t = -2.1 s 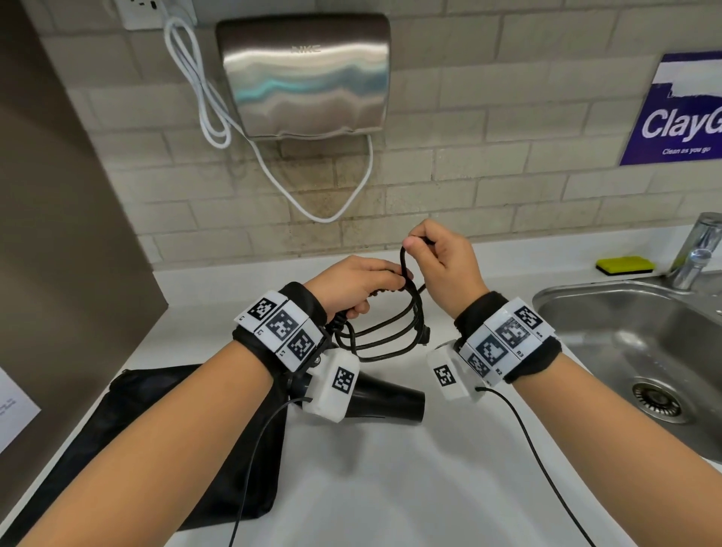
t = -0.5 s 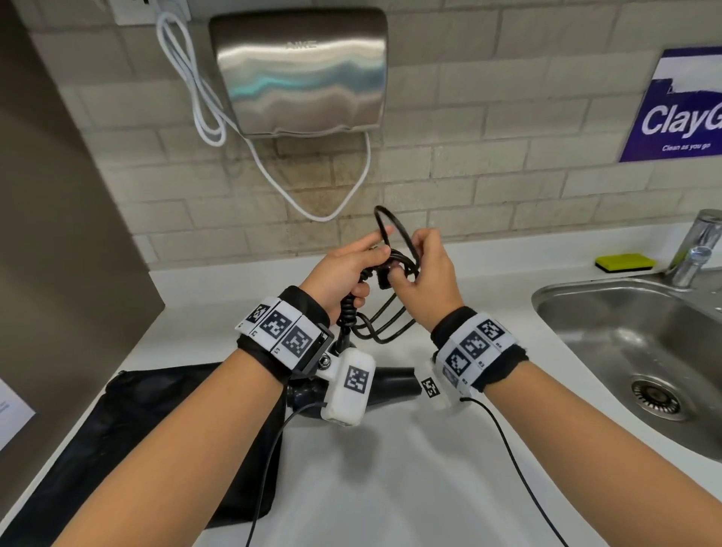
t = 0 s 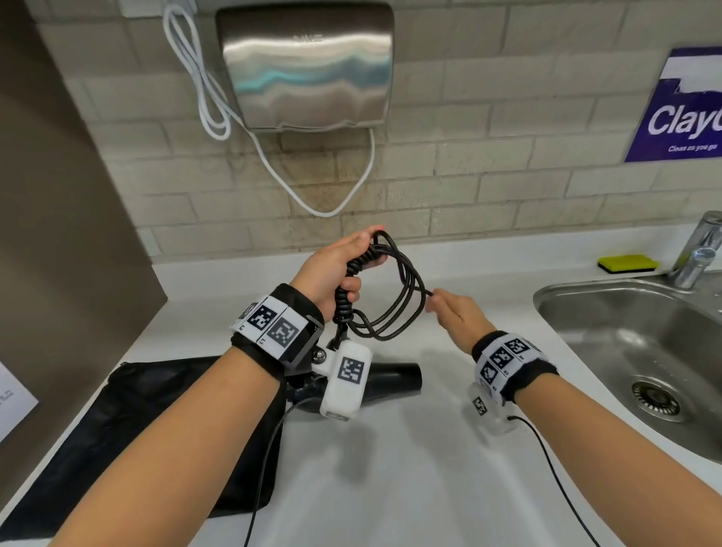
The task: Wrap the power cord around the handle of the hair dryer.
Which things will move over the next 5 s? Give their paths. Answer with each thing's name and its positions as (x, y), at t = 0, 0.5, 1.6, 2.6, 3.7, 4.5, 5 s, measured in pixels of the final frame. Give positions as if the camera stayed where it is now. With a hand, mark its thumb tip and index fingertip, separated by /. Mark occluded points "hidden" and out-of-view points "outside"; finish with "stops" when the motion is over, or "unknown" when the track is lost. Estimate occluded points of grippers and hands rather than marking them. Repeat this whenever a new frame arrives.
black hair dryer: (372, 381) (372, 381) (372, 381) (372, 381) (372, 381) (370, 395) (364, 394)
black power cord: (381, 288) (380, 290) (373, 273) (379, 286) (385, 286) (385, 265) (373, 260)
left hand: (370, 235)/(387, 231) (401, 255)/(399, 239) (379, 228)/(379, 218) (381, 232)/(400, 230) (407, 259)/(406, 243) (404, 237)/(413, 226) (374, 216)/(380, 210)
right hand: (429, 298)/(428, 314) (404, 278)/(393, 284) (429, 271)/(416, 276) (379, 257)/(392, 255) (409, 272)/(397, 274) (423, 232)/(411, 235) (403, 261)/(401, 257)

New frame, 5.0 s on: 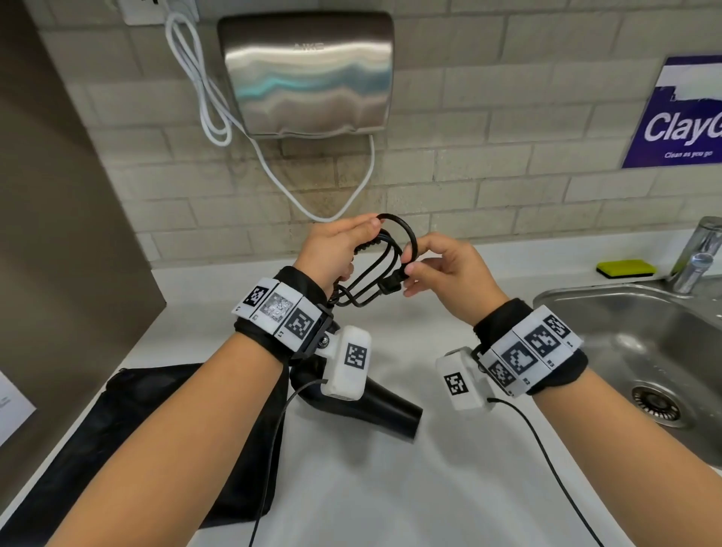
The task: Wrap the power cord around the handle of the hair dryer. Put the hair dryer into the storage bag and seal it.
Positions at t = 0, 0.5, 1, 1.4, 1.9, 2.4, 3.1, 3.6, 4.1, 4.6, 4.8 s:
black hair dryer: (368, 401) (363, 403) (363, 408) (355, 427) (355, 430) (348, 435) (378, 345) (379, 348) (383, 350) (379, 353) (360, 343)
black power cord: (375, 266) (371, 277) (370, 273) (383, 280) (377, 299) (353, 288) (375, 371) (350, 395) (347, 407) (349, 414) (348, 428)
left hand: (375, 222)/(381, 216) (387, 218)/(393, 235) (392, 262)/(390, 237) (404, 256)/(403, 252) (400, 270)/(398, 276) (367, 252)/(354, 268) (392, 379)/(386, 363) (380, 436)/(371, 417) (364, 442)/(366, 417) (349, 447)/(356, 428) (329, 438)/(332, 420)
right hand: (404, 266)/(402, 263) (387, 259)/(390, 244) (391, 260)/(382, 234) (403, 234)/(407, 214) (401, 230)/(412, 215) (334, 429)/(345, 369) (413, 392)/(404, 350) (427, 399)/(411, 342) (429, 395)/(414, 353) (415, 381)/(411, 355) (352, 366)/(349, 342)

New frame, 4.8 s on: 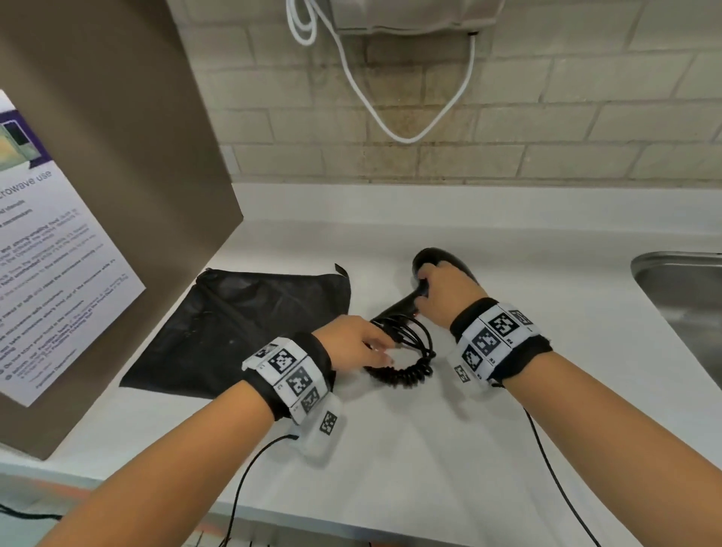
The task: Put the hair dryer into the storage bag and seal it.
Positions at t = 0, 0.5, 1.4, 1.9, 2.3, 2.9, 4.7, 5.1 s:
black hair dryer: (431, 271) (421, 268) (421, 268) (421, 268) (421, 268) (421, 268) (433, 262) (432, 256)
black power cord: (403, 352) (395, 361) (395, 361) (395, 361) (395, 361) (395, 361) hidden (479, 310)
black storage bag: (248, 327) (268, 334) (255, 298) (263, 294) (267, 272) (275, 266) (305, 294) (305, 286)
left hand: (387, 355)/(390, 342) (281, 302)/(284, 267) (289, 253)/(279, 247) (288, 239)/(296, 253) (254, 258)/(276, 264) (276, 311)/(283, 248) (308, 303)/(301, 258) (304, 293)/(303, 251)
right hand: (415, 296)/(414, 272) (330, 288)/(332, 270) (353, 268)/(359, 276) (337, 255)/(326, 253) (344, 238)/(343, 225) (351, 253)/(356, 221) (397, 319)/(411, 306) (432, 310)/(442, 266)

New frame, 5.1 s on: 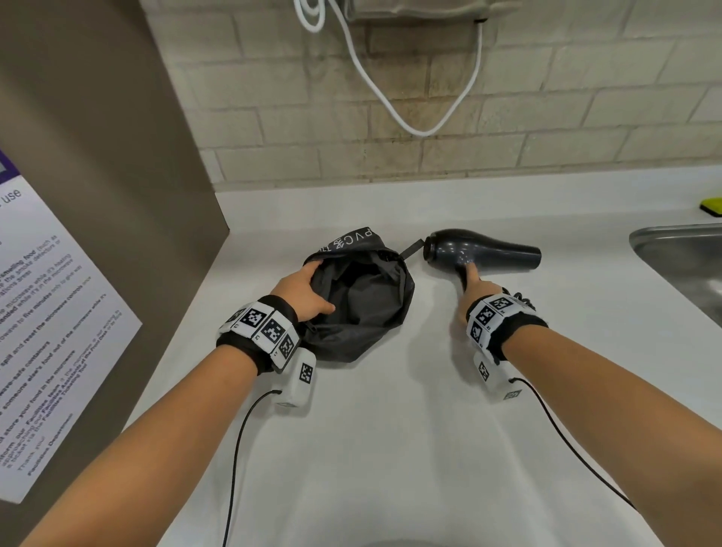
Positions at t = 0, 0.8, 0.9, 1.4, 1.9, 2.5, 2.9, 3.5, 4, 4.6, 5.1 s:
black hair dryer: (468, 252) (430, 157) (414, 171) (360, 242) (348, 231) (339, 245) (350, 235) (359, 234) (331, 239) (316, 225) (328, 225)
black power cord: (521, 302) (417, 254) (405, 264) (369, 310) (362, 293) (329, 300) (337, 286) hidden hidden hidden hidden
black storage bag: (355, 299) (374, 311) (374, 319) (360, 325) (347, 321) (339, 309) (334, 293) (357, 292) (357, 283) (360, 269) (372, 262)
left hand: (334, 306)/(322, 260) (340, 306)/(370, 267) (339, 309)/(370, 275) (338, 310)/(358, 284) (300, 310)/(318, 289) (271, 275)/(299, 245) (302, 220)/(319, 197) (371, 265)/(365, 196) (335, 256)/(324, 203) (325, 244)/(308, 195) (332, 255)/(320, 193)
right hand: (470, 308)/(471, 262) (428, 263)/(419, 227) (430, 280)/(409, 244) (401, 319)/(392, 300) (393, 305)/(369, 283) (405, 302)/(373, 290) (406, 301)/(376, 289) (402, 302)/(371, 288) (429, 285)/(403, 271) (422, 255)/(432, 259) (422, 240)/(431, 232)

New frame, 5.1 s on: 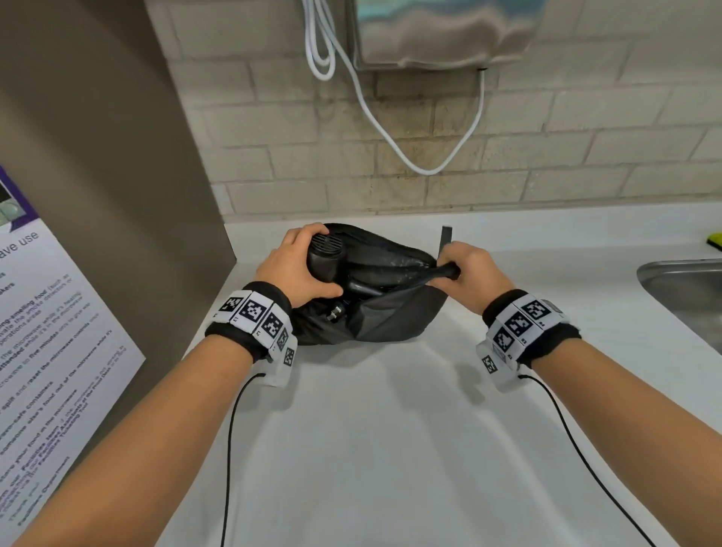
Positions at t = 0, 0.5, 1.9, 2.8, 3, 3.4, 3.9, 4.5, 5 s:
black hair dryer: (334, 264) (324, 275) (351, 236) hidden hidden hidden hidden hidden hidden
black storage bag: (378, 299) (367, 300) (361, 290) (363, 303) (356, 298) (360, 302) (362, 310) stops
left hand: (338, 292)/(327, 230) (293, 297)/(315, 255) (262, 234)/(306, 236) (330, 272)/(337, 245) (303, 259)/(300, 234) (350, 251)/(356, 236) (360, 258)/(363, 253) (365, 282)/(363, 255) (377, 289)/(353, 245)
right hand: (428, 278)/(436, 270) (432, 271)/(435, 257) (449, 255)/(442, 256) (399, 259)/(394, 247) (415, 240)/(405, 241) (374, 249)/(375, 241) (360, 250)/(375, 246) (359, 272)/(363, 280) (359, 264)/(367, 256)

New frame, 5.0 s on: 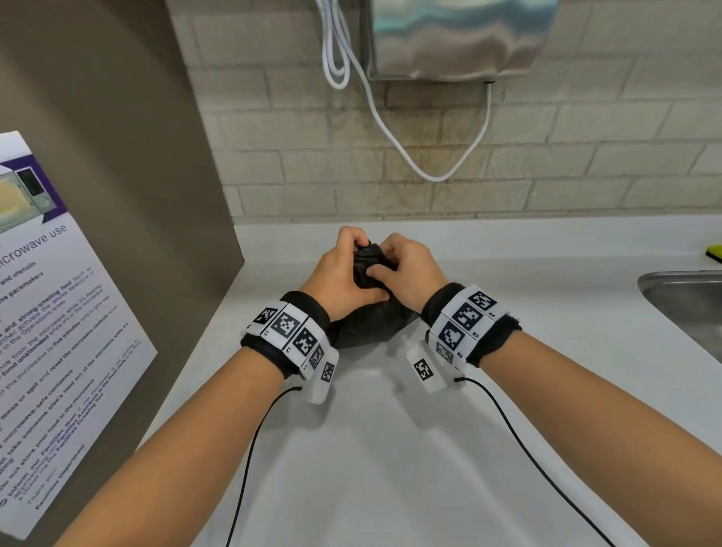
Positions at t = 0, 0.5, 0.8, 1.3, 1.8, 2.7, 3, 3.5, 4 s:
black storage bag: (370, 310) (364, 298) (367, 299) (365, 285) (380, 291) (353, 267) (349, 258) (353, 278) (362, 288)
left hand: (386, 289)/(365, 246) (359, 253)/(344, 241) (362, 256)/(355, 256) (340, 238)/(341, 243) (297, 237)/(298, 244) (278, 215)/(287, 207) (286, 218)/(295, 213) (317, 234)/(307, 230) (341, 281)/(327, 244)
right hand: (370, 265)/(378, 257) (374, 242)/(378, 238) (379, 237)/(377, 243) (399, 238)/(403, 246) (499, 273)/(500, 280) (442, 200)/(446, 188) (437, 213)/(420, 222) (412, 249)/(412, 238) (406, 275)/(407, 261)

